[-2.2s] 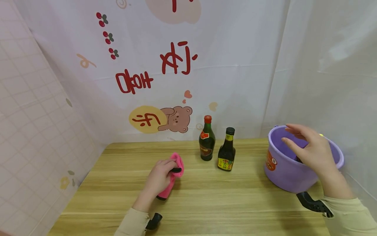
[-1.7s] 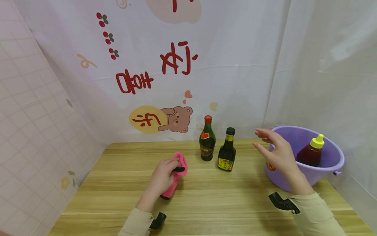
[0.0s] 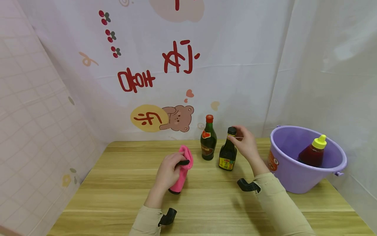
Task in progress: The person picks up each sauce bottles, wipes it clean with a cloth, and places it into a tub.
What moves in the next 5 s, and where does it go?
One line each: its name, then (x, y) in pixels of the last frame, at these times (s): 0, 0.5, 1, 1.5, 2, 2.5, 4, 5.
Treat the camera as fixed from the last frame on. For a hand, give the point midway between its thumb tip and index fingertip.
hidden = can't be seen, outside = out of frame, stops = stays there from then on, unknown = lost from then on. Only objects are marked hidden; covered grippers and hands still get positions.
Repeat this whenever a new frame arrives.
pink cloth with black trim: (183, 171) (182, 170) (181, 171) (181, 171) (181, 170) (181, 170) (193, 171) (188, 180)
dark sauce bottle with black cap and yellow label: (228, 153) (227, 154) (216, 161) (207, 168) stops
left hand: (184, 163) (184, 163) (183, 164) (182, 163) (182, 163) (182, 162) (196, 164) (191, 175)
right hand: (231, 132) (230, 134) (218, 141) (208, 147) stops

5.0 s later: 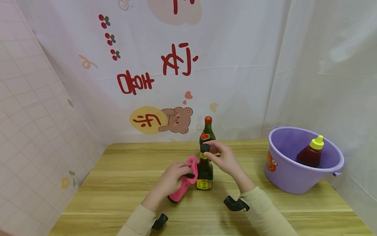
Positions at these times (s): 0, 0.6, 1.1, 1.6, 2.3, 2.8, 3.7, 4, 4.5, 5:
pink cloth with black trim: (187, 182) (185, 185) (185, 187) (184, 189) (179, 175) (188, 167) (190, 173) (190, 175) (189, 177) (186, 180)
left hand: (190, 176) (189, 180) (190, 185) (190, 186) (184, 170) (192, 159) (195, 167) (194, 169) (193, 173) (191, 175)

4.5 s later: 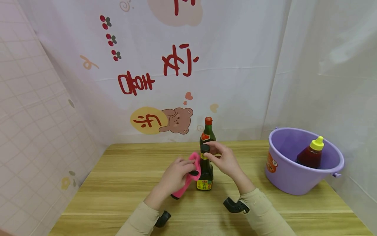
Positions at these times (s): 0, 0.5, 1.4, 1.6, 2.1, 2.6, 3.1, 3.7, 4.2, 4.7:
pink cloth with black trim: (189, 178) (187, 180) (186, 184) (185, 186) (185, 189) (185, 189) (176, 184) (176, 177) (176, 173) (178, 167)
left hand: (193, 174) (192, 175) (190, 179) (189, 181) (189, 186) (188, 187) (179, 181) (181, 174) (180, 168) (182, 160)

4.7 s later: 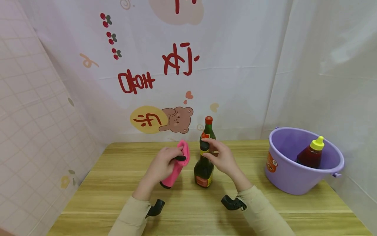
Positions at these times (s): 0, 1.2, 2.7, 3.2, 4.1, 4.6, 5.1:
pink cloth with black trim: (178, 166) (190, 167) (185, 178) (184, 181) (184, 186) (184, 187) (178, 178)
left hand: (182, 159) (194, 161) (190, 173) (189, 175) (188, 182) (189, 184) (183, 176)

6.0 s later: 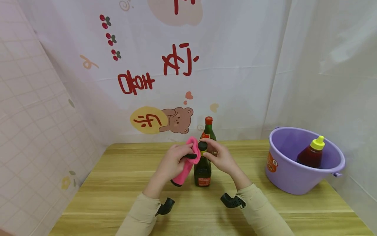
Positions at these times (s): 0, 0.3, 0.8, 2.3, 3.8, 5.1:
pink cloth with black trim: (188, 164) (189, 165) (190, 166) (187, 175) (184, 182) (179, 185)
left hand: (192, 157) (194, 157) (195, 160) (191, 170) (188, 179) (183, 182)

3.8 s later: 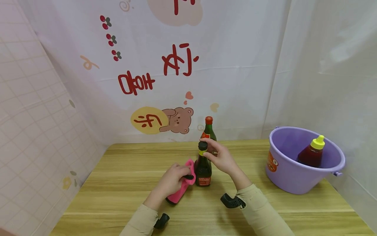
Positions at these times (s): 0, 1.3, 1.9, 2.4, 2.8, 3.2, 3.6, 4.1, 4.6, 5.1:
pink cloth with black trim: (184, 182) (180, 185) (177, 180) (176, 173) (178, 168) (182, 163) (188, 164) (188, 167) (187, 171) (186, 174)
left hand: (189, 179) (184, 182) (182, 175) (179, 168) (181, 162) (186, 156) (192, 157) (192, 162) (192, 166) (189, 169)

